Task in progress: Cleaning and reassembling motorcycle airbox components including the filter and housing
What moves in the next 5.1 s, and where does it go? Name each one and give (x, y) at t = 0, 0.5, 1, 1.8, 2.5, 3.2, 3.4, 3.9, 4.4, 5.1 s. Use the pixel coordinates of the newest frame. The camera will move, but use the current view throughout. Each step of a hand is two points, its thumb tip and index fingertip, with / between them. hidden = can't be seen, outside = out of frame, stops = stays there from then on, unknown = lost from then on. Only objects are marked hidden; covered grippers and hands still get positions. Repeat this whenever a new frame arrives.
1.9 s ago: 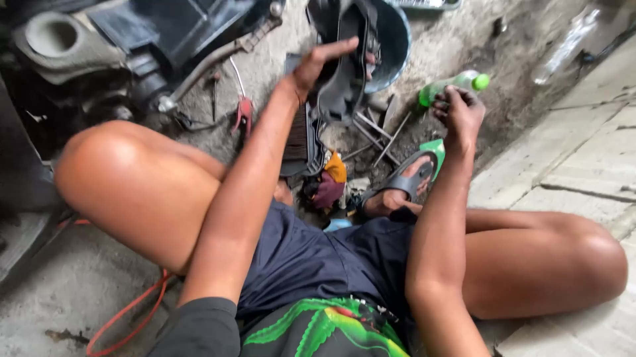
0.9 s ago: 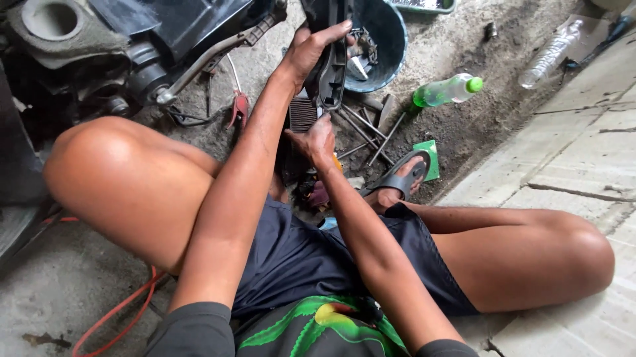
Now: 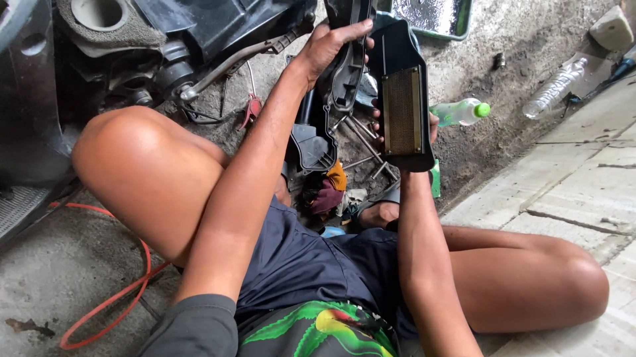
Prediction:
black plastic airbox housing: (345, 61) (341, 62) (311, 85) (315, 89) (317, 84) stops
pleated air filter in black frame: (402, 101) (351, 117) (307, 141) (337, 139) stops
metal footpeg and bracket assembly: (376, 66) (376, 66) (376, 66) (376, 66) (394, 53) (392, 45) (394, 49) (419, 44) (447, 28) (401, 46)
left hand: (368, 28)/(373, 39) (362, 27)/(371, 34) (325, 87)/(290, 74) (325, 101)/(297, 73) (373, 66)/(362, 50) (381, 65)/(369, 55) (374, 59)/(367, 55) (426, 38)/(397, 29) (447, 4)/(441, 9) (385, 18)/(398, 25)
right hand: (433, 117)/(394, 92) (339, 124)/(363, 111) (300, 145)/(328, 122) (329, 159)/(343, 134) (395, 76)/(402, 73) (389, 75)/(391, 71) (400, 68)/(400, 66) (428, 38)/(427, 28) (448, 11)/outside (492, 142)/(501, 129)

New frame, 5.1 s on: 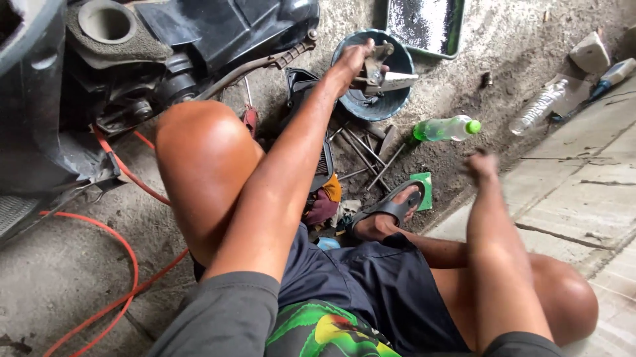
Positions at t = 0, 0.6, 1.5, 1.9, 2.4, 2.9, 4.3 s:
metal footpeg and bracket assembly: (382, 73) (384, 81) (397, 70) (406, 82) (402, 88) stops
green-capped bottle of green liquid: (445, 129) (451, 124) (467, 109) (460, 107) (458, 103) (450, 102) (438, 78)
left hand: (368, 41)/(381, 48) (375, 51)/(386, 67) (400, 38)/(399, 53) (410, 67)/(410, 64) (412, 54)/(398, 73) (404, 75)/(398, 80) (398, 80)/(404, 85)
right hand: (469, 160)/(478, 147) (440, 123)/(465, 115) (444, 114)/(461, 74) (444, 119)/(452, 87) (444, 116)/(454, 87) (438, 117)/(451, 82) (439, 96)/(454, 63)

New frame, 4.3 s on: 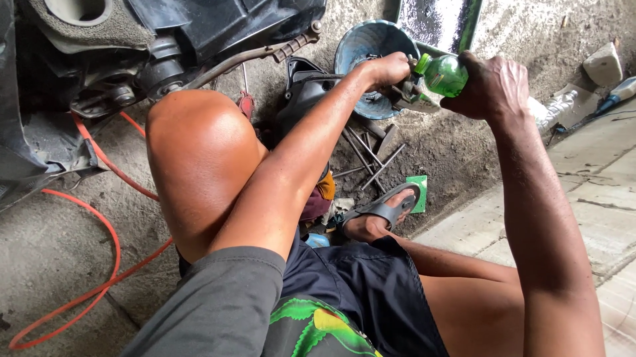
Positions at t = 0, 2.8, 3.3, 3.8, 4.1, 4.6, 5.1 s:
metal footpeg and bracket assembly: (410, 87) hidden hidden hidden (399, 66) (405, 67) (421, 78)
green-capped bottle of green liquid: (447, 77) (448, 127) stops
bundle of orange, maroon and dark rags: (319, 196) (322, 191) (356, 202) stops
black-handled paintbrush: hidden hidden hidden hidden hidden (439, 48) (486, 50)
right hand: (446, 97)/(466, 63) (320, 195)/(331, 184) (376, 162)/(378, 164) (321, 189)/(325, 195) (372, 180)/(371, 193) (430, 45)/(425, 55) (494, 43)/(484, 43)

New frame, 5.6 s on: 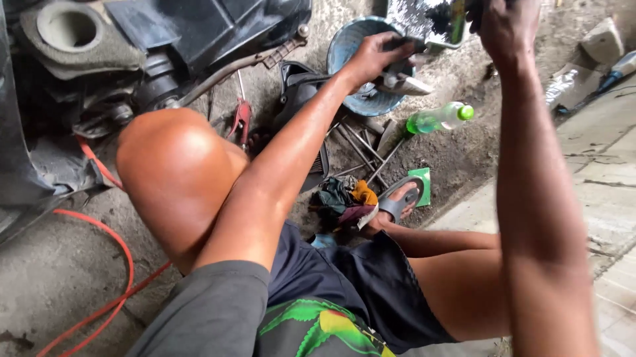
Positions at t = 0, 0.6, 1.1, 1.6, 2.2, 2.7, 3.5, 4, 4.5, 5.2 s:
metal footpeg and bracket assembly: (403, 71) (410, 79) (407, 63) (406, 63) (412, 60) (408, 72) (413, 77) (424, 63) (394, 38) (384, 31)
black-handled paintbrush: (463, 16) (460, 17) (431, 37) (431, 44) (507, 8) (487, 8) (457, 36) (461, 41) outside (485, 18)
left hand: (412, 48)/(414, 45) (415, 53)/(419, 55) (395, 31)/(400, 36) (393, 22)/(398, 41) (406, 29)/(413, 32) (412, 50)/(410, 54) (418, 55)/(413, 56) (441, 42)/(433, 9) (402, 20)/(418, 9) (397, 3)/(411, 38)
right hand: outside/(471, 2) outside (424, 38)/(432, 55) (430, 36)/(438, 50) outside/(500, 4) outside/(478, 3) (441, 30)/(436, 42) (455, 24)/(445, 34) outside outside

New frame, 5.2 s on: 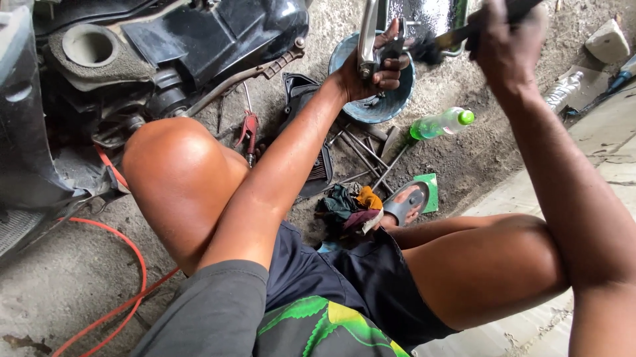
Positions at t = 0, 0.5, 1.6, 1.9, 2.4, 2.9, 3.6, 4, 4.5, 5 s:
metal footpeg and bracket assembly: (378, 45) (390, 48) (407, 80) (399, 78) (401, 83) (401, 78) (398, 85) (398, 90) (393, 86) (393, 82)
black-handled paintbrush: (472, 30) (495, 9) (471, 18) (469, 35) (452, 34) (459, 39) (460, 39) (434, 44) (445, 55) (471, 31)
left hand: (389, 19)/(403, 50) (401, 36)/(418, 25) (417, 77)/(413, 31) (418, 60)/(404, 17) (409, 75)/(402, 21) (416, 61)/(408, 28) (402, 70)/(413, 42) (412, 75)/(407, 55) (398, 75)/(404, 52) (406, 69)/(404, 41)
right hand: outside/(488, 7) outside/(487, 9) (466, 5)/(468, 29) (473, 13)/(474, 34) (448, 20)/(454, 32) (458, 18)/(464, 30) (457, 21)/(462, 36) (437, 19)/(442, 36) (444, 33)/(447, 59) (467, 14)/(467, 33)

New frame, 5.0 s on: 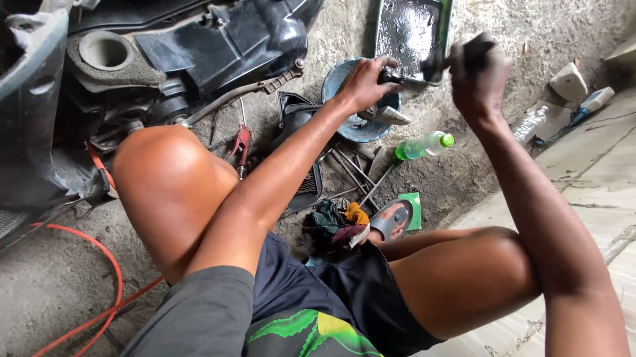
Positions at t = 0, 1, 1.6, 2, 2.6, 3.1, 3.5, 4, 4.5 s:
metal footpeg and bracket assembly: (387, 100) (397, 97) (402, 101) (397, 96) (391, 94) (386, 94) (392, 98) (387, 89) (391, 93)
black-handled paintbrush: (458, 59) (420, 62) (417, 75) (443, 54) (406, 71) (417, 68) (407, 63) (420, 76) (419, 75)
left hand: (399, 89)/(397, 64) (381, 69)/(393, 62) (390, 53)/(400, 70) (383, 48)/(376, 75) (372, 68)/(380, 66) (380, 55)/(382, 65) (380, 56)/(388, 65) (367, 57)/(375, 65) (372, 64)/(381, 69)
right hand: (454, 44)/(455, 60) (420, 55)/(420, 64) (409, 73)/(422, 85) (440, 52)/(439, 50) (401, 75)/(408, 81) (418, 54)/(422, 68) (405, 52)/(412, 72) (409, 76)/(420, 87) (413, 73)/(420, 80)

